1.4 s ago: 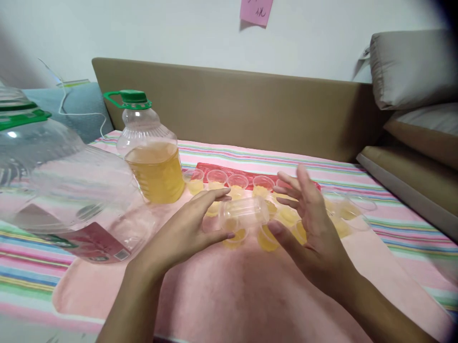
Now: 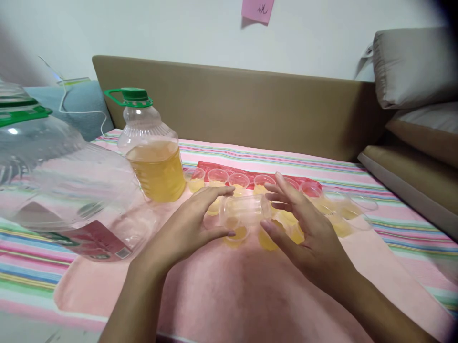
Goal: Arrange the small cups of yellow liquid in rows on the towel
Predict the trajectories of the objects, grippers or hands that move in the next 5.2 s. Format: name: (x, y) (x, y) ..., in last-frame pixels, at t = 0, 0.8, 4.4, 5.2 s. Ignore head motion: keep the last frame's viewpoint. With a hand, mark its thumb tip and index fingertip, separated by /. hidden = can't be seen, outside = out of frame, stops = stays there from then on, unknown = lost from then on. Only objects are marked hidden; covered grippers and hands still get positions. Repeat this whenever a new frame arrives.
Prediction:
right hand: (266, 219)/(275, 174) (264, 215)/(265, 185) unknown

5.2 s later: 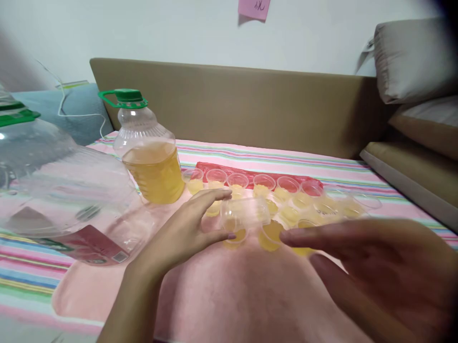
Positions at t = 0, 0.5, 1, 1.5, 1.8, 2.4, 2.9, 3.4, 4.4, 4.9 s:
empty clear plastic cup: (245, 214) (246, 216) (242, 213) (241, 212) (240, 212) (241, 211) (240, 210) (241, 212) (251, 220) (260, 224)
left hand: (239, 233)/(233, 196) (240, 235)/(234, 197) (240, 235)/(231, 192) (238, 233)/(229, 188) (236, 231)/(229, 186) (236, 230)/(228, 187) (237, 232)/(228, 187) (236, 232)/(228, 189) (245, 239)/(244, 193) (253, 244)/(268, 190)

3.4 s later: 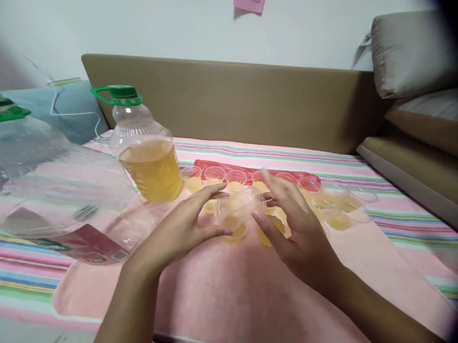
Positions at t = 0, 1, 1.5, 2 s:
empty clear plastic cup: (239, 208) (250, 216) (259, 219) (273, 215)
left hand: (235, 228)/(226, 186) (244, 234)/(242, 189) (251, 239)/(266, 185) (196, 175)/(203, 194)
right hand: (258, 212)/(259, 173) (265, 231)/(261, 204) (253, 231)/(260, 196) (274, 235)/(274, 190)

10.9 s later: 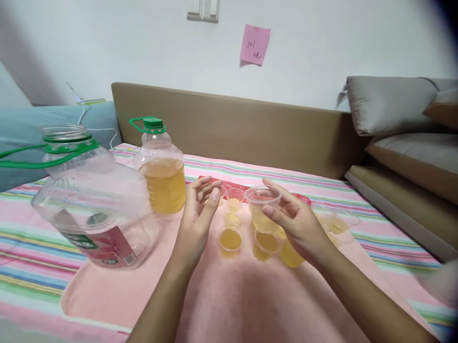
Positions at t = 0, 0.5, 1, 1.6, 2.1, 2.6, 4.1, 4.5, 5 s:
clear plastic cup of yellow liquid: (263, 210) (260, 212) (258, 216) (253, 221) (251, 223) (251, 224) (295, 231) (288, 234) (284, 231)
left hand: (218, 189)/(212, 180) (211, 188)/(205, 189) (211, 193)/(208, 194) (212, 194)/(213, 201) (211, 193)/(214, 200) (211, 193)/(214, 200) (217, 195)/(218, 202) (222, 196)/(222, 203) (292, 263)/(275, 203)
right hand: (260, 206)/(261, 179) (253, 222)/(255, 195) (250, 226)/(247, 196) (245, 233)/(241, 203) (243, 238)/(236, 205) (243, 238)/(236, 205) (289, 241)/(281, 210) (286, 243)/(272, 213) (287, 240)/(273, 216)

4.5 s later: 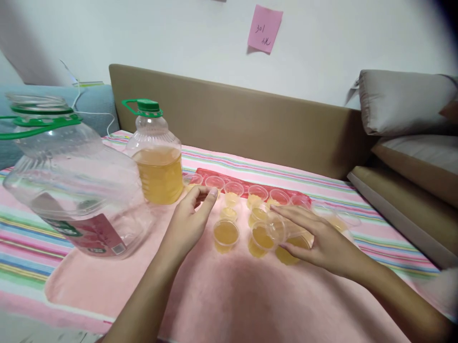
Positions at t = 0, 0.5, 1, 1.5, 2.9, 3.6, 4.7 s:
clear plastic cup of yellow liquid: (286, 232) (282, 228) (274, 224) (280, 213) (286, 219) stops
left hand: (219, 188)/(219, 196) (289, 262)/(275, 199) (278, 244)/(264, 198) (278, 238)/(267, 199) (275, 235)/(274, 203) (276, 236)/(278, 202) (274, 236)/(274, 208)
right hand: (283, 241)/(270, 209) (285, 238)/(271, 212) (281, 233)/(264, 212) (295, 212)/(289, 188) (302, 230)/(339, 186) (301, 228)/(343, 184) (301, 230)/(301, 203)

